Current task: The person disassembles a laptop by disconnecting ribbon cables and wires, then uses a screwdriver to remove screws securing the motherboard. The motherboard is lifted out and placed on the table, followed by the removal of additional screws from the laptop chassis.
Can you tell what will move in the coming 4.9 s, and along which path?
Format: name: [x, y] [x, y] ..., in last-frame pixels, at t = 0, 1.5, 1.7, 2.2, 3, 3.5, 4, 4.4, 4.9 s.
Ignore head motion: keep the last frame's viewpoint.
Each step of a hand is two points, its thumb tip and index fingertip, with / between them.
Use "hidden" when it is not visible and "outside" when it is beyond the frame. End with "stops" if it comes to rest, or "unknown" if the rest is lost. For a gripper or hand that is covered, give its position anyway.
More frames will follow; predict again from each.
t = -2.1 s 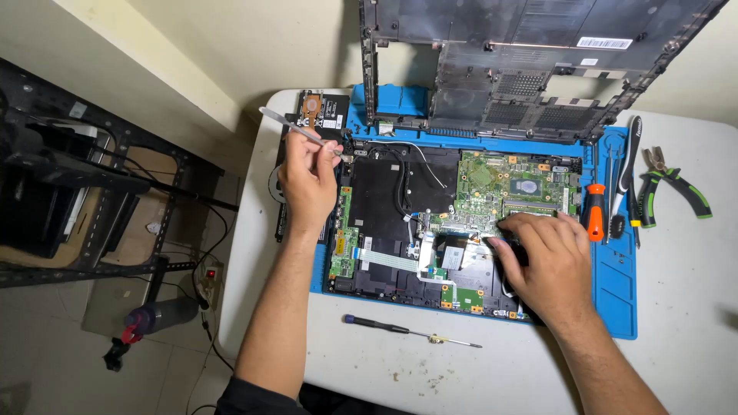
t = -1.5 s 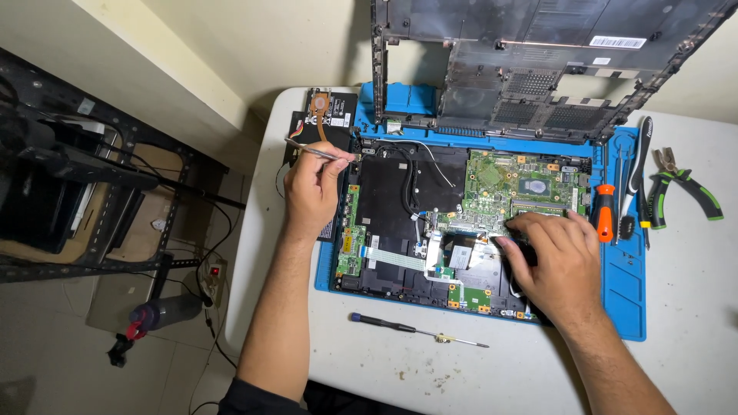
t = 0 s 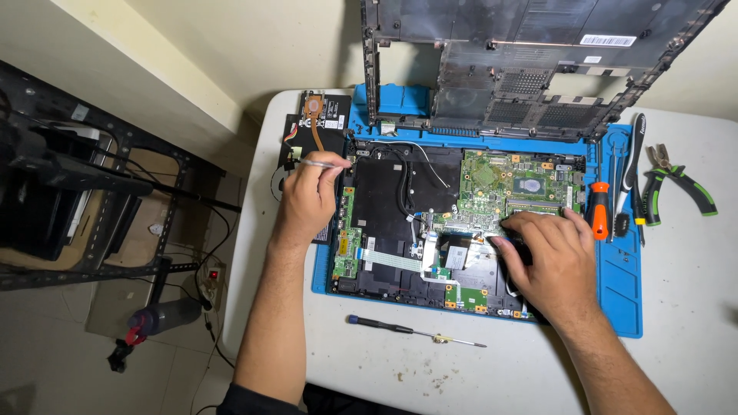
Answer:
flat metal pry tool: [322, 164] [314, 180] [320, 177] [383, 194] [325, 187] [342, 190] [356, 206] [354, 209] [276, 193]
left hand: [335, 164]/[344, 165] [341, 166]/[341, 170] [346, 166]/[347, 168] [372, 180]/[383, 176] [350, 166]/[349, 180] [359, 171]/[359, 185] [366, 182]/[368, 188] [366, 184]/[370, 187] [312, 170]/[307, 177]

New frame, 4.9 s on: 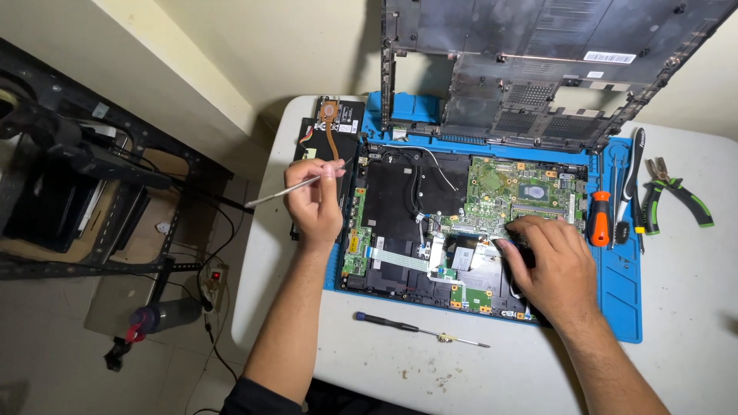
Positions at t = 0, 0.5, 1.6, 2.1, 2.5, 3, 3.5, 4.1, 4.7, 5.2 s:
flat metal pry tool: [294, 188] [370, 164] [397, 162] [429, 190] [435, 211] [357, 210] [368, 211] [370, 202] [362, 195] [553, 184]
black cable with power jack: [414, 182] [414, 182] [426, 184] [477, 192] [491, 192] [475, 117] [476, 107] [485, 115] stops
left hand: [328, 168]/[324, 174] [372, 169]/[365, 155] [399, 159]/[399, 155] [430, 181]/[431, 178] [450, 193]/[448, 188] [385, 175]/[377, 168] [397, 177]/[389, 183] [393, 172]/[383, 182] [357, 175]/[378, 182] [369, 190]/[403, 188]
right hand: [503, 239]/[512, 228] [501, 242]/[512, 228] [502, 239]/[513, 227] [550, 229]/[531, 214] [511, 205]/[499, 197] [487, 130]/[487, 126] [482, 116]/[486, 108] [492, 123]/[503, 115] [428, 252]/[441, 230] [582, 205]/[567, 214]

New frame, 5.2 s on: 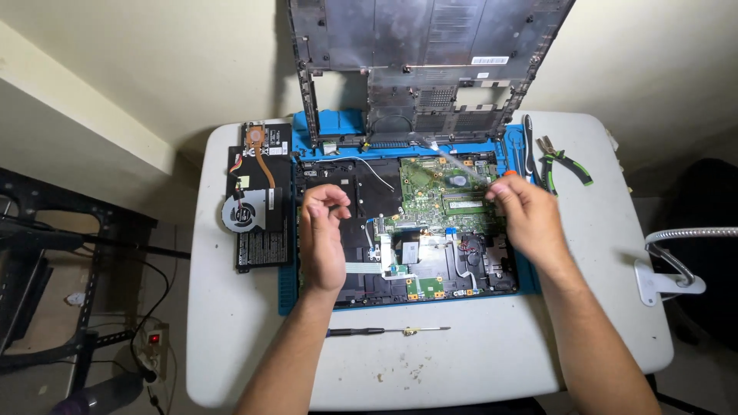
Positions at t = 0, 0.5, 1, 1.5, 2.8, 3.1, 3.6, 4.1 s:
flat metal pry tool: [467, 168] [541, 161] [529, 168] [519, 172] stops
black precision screwdriver with blue cap: [386, 331] [386, 331] [386, 331] [386, 331] [393, 330] [309, 352] [263, 308] [253, 269]
left hand: [308, 205]/[340, 197] [328, 204]/[349, 204] [343, 203]/[357, 205] [315, 197]/[327, 204] [363, 344]/[364, 327] [270, 379]/[251, 375] [193, 309]/[204, 304] [226, 267]/[236, 268]
right hand: [495, 184]/[486, 194] [574, 184]/[565, 199] [551, 201]/[551, 224] [533, 204]/[537, 226] [445, 250]/[452, 238] [402, 297]/[388, 262] [393, 294]/[385, 262] [394, 292]/[384, 262]

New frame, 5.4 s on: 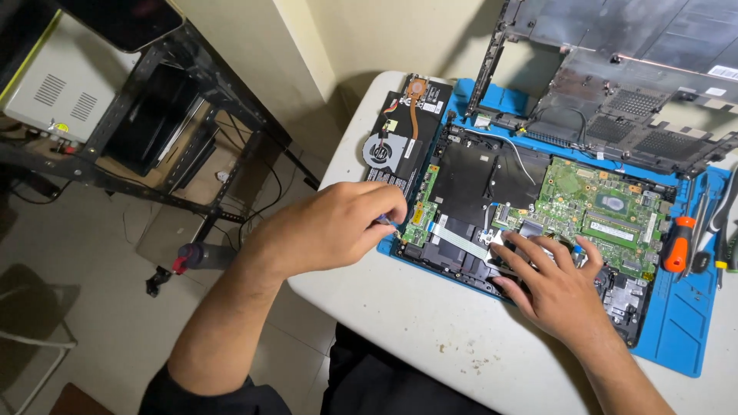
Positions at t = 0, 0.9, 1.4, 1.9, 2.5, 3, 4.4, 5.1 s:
black precision screwdriver with blue cap: [390, 225] hidden hidden hidden hidden hidden hidden [459, 258]
left hand: [387, 228]/[390, 224] [394, 226]/[385, 256] [382, 212]/[395, 244] [373, 213]/[402, 233] [389, 214]/[403, 238] [386, 211]/[409, 234] [386, 219]/[398, 243] [443, 248]/[421, 252]
right hand: [495, 281]/[496, 244] [501, 283]/[500, 250] [502, 282]/[504, 253] [504, 284]/[506, 254] [507, 287]/[507, 253] [507, 287]/[507, 255] [507, 289]/[506, 256] [512, 277]/[514, 267]

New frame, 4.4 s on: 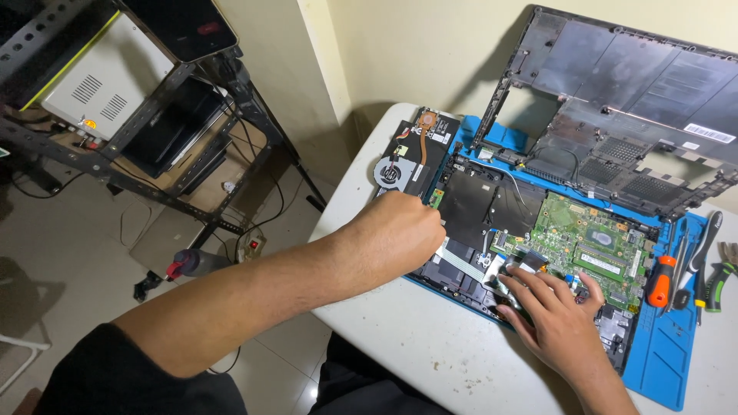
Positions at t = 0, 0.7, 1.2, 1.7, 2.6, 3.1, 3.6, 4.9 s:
black precision screwdriver with blue cap: hidden [462, 270] [484, 282] [446, 224] [429, 164] [435, 165] hidden hidden
left hand: [393, 232]/[402, 255] [447, 260]/[426, 263] [468, 275]/[450, 276] [434, 221]/[418, 222] [410, 150]/[414, 160] [421, 144]/[421, 159] [443, 145]/[423, 165] [433, 137]/[433, 161]
right hand: [501, 309]/[502, 277] [507, 297]/[509, 287] [514, 300]/[514, 301] [516, 294]/[529, 280] [495, 299]/[513, 258] stops

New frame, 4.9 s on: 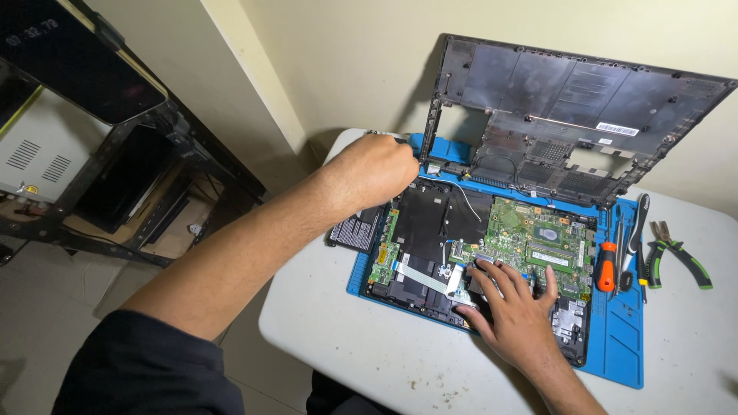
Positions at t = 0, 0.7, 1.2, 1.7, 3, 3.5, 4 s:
black precision screwdriver with blue cap: hidden hidden hidden [412, 217] [448, 283] [477, 258] [572, 243]
left hand: [377, 163]/[380, 185] [380, 164]/[389, 176] [375, 165]/[373, 187] [396, 216]/[375, 221] [431, 287]/[422, 284] [457, 262]/[454, 253] [558, 233]/[557, 232]
right hand: [460, 310]/[470, 270] [460, 309]/[471, 270] [461, 309]/[472, 269] [488, 292]/[504, 275] [544, 279]/[555, 269] [602, 274]/[604, 257] [602, 276]/[601, 263]

